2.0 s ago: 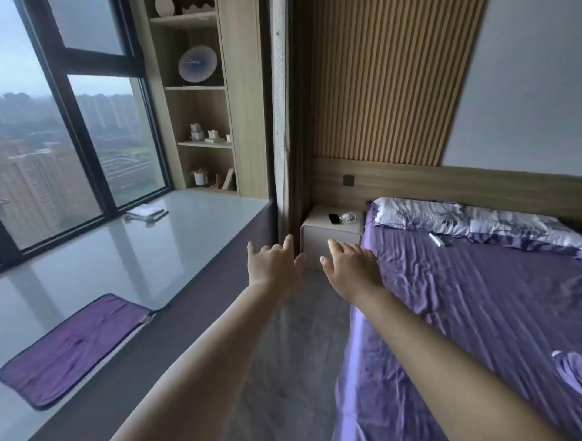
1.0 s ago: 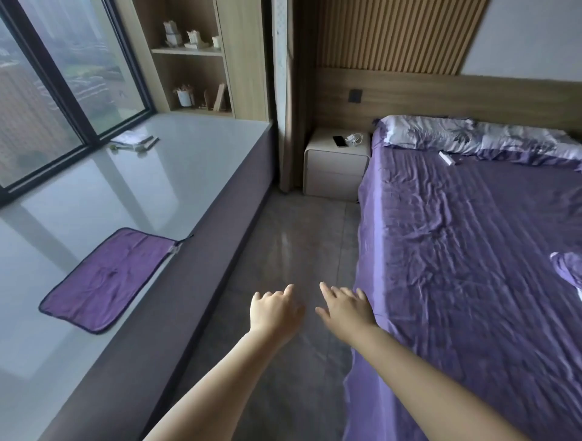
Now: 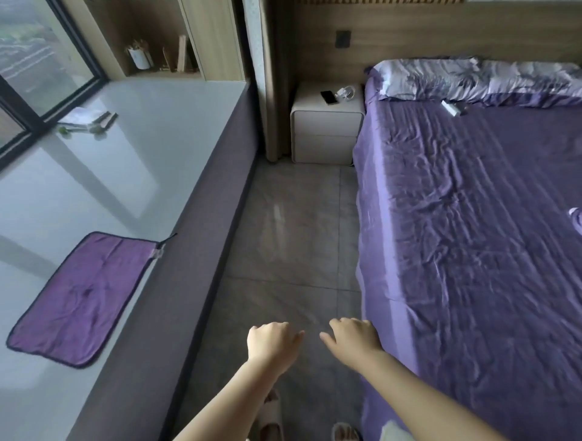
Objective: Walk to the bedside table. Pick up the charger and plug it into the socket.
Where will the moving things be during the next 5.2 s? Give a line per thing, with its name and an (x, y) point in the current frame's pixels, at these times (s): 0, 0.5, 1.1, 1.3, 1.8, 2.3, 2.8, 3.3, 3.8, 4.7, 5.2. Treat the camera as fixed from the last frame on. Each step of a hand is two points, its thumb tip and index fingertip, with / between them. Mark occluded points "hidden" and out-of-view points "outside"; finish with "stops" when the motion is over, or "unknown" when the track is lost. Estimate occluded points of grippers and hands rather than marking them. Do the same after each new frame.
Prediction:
left hand: (299, 328)/(283, 343) (263, 273)/(251, 285) (295, 201)/(287, 214) (299, 189)/(289, 203) (290, 147)/(284, 157) (300, 121)/(293, 132) (325, 96)/(317, 106) (323, 80)/(316, 90) (336, 74)/(329, 82) (342, 56)/(337, 65) (345, 67)/(343, 72)
right hand: (324, 329)/(338, 329) (285, 273)/(300, 279) (313, 204)/(323, 208) (317, 189)/(327, 193) (305, 146)/(315, 152) (314, 122)/(323, 128) (337, 94)/(343, 96) (332, 79)/(339, 84) (347, 71)/(351, 77) (347, 59)/(350, 65) (351, 71)/(355, 71)

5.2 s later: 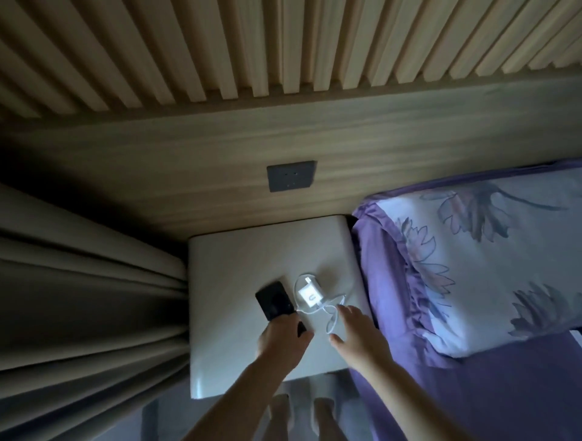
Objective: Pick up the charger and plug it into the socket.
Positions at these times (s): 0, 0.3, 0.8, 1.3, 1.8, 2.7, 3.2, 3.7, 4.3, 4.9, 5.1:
white charger with cable: (311, 294) (311, 294) (316, 299) (314, 299) (308, 276) (318, 264) (302, 232) (273, 221) (301, 216) (312, 209) (316, 209)
left hand: (311, 325)/(304, 315) (320, 308)/(313, 276) (312, 311)/(318, 278) (311, 298)/(309, 282) (316, 278)/(303, 269) (273, 230)/(280, 240) (303, 234)/(296, 226) (266, 214)/(271, 216) (290, 236)/(322, 251) (286, 298)/(287, 294) (246, 313)/(245, 311)
right hand: (329, 329)/(335, 301) (324, 315)/(329, 278) (335, 295)/(332, 291) (340, 284)/(343, 287) (323, 283)/(322, 252) (323, 267)/(328, 249) (304, 250)/(309, 223) (329, 248)/(313, 224) (291, 226)/(312, 219) (294, 216)/(318, 210) (304, 215)/(324, 213)

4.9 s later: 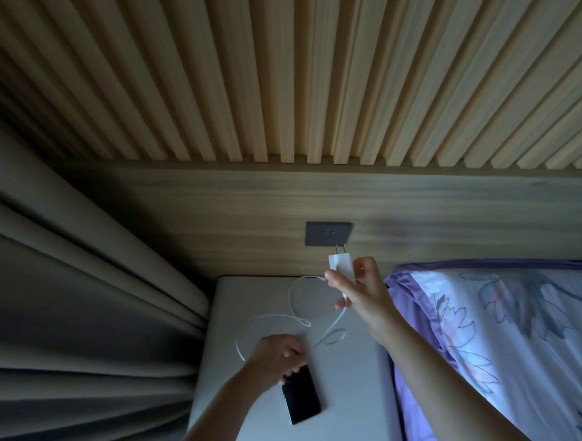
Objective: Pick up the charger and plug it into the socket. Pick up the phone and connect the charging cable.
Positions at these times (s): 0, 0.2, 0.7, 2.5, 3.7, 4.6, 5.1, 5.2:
white charger with cable: (342, 268) (345, 269) (321, 273) (326, 241) (324, 236) (328, 245) (326, 240) (330, 239)
left hand: (302, 361)/(304, 356) (257, 368)/(256, 366) (326, 302)/(324, 291) (322, 242)/(332, 260) (294, 337)/(301, 333) (307, 383)/(316, 371) (278, 416)/(285, 407) (275, 418)/(285, 412)
right hand: (323, 272)/(349, 271) (334, 274)/(354, 275) (316, 284)/(325, 282) (321, 246)/(320, 255) (326, 359)/(317, 329) (317, 338)/(309, 344) (319, 398)/(312, 391) (321, 404)/(314, 400)

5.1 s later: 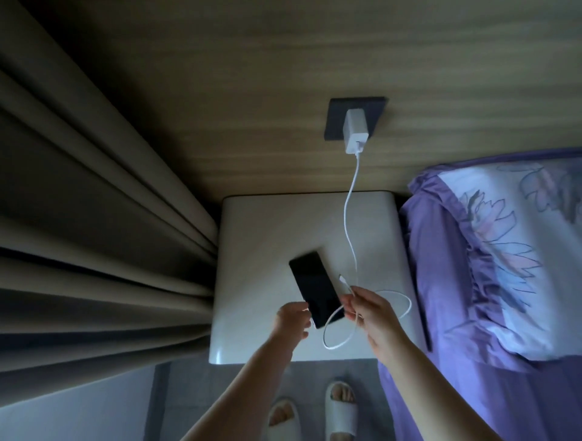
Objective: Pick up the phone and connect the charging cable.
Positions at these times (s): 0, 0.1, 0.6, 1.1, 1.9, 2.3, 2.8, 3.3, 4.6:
black smartphone: (316, 289) (316, 289) (320, 290) (304, 277) (312, 246) (308, 249) (311, 244) (318, 250) outside
left hand: (307, 318)/(314, 309) (303, 321)/(313, 315) (311, 295)/(316, 300) (296, 279)/(300, 276) (294, 249)/(313, 239) (294, 250)/(303, 247) (290, 246)/(297, 242) (298, 249)/(311, 250) outside
right hand: (351, 298)/(343, 292) (351, 305)/(344, 302) (336, 278)/(338, 286) (347, 282)/(346, 289) (342, 298)/(329, 312) (337, 297)/(329, 317) (335, 293)/(325, 313) (338, 296)/(329, 313) outside/(461, 10)

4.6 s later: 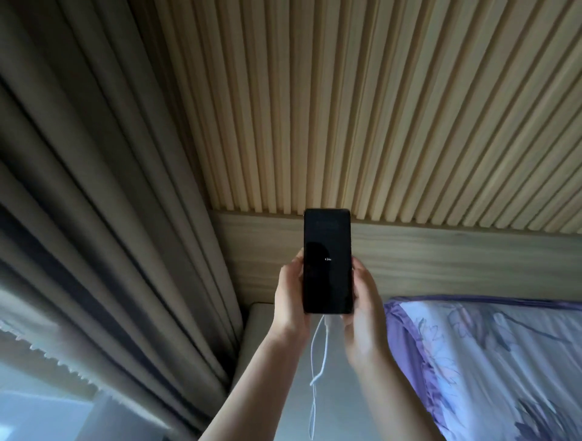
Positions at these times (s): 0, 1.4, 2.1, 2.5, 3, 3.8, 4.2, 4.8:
black smartphone: (327, 261) (355, 176) (317, 233) (302, 291) (298, 347) (294, 351) stops
left hand: (308, 256)/(338, 254) (335, 159)/(382, 129) (297, 229)/(305, 207) (286, 283)/(302, 275) (280, 347)/(288, 334) (276, 349)/(287, 345) (275, 346)/(285, 344) (276, 347)/(284, 350)
right hand: (350, 267)/(336, 253) (394, 191)/(373, 167) (341, 246)/(334, 226) (319, 298)/(311, 281) (310, 356)/(304, 342) (307, 364)/(296, 354) (298, 356)/(291, 355) (309, 365)/(304, 363)

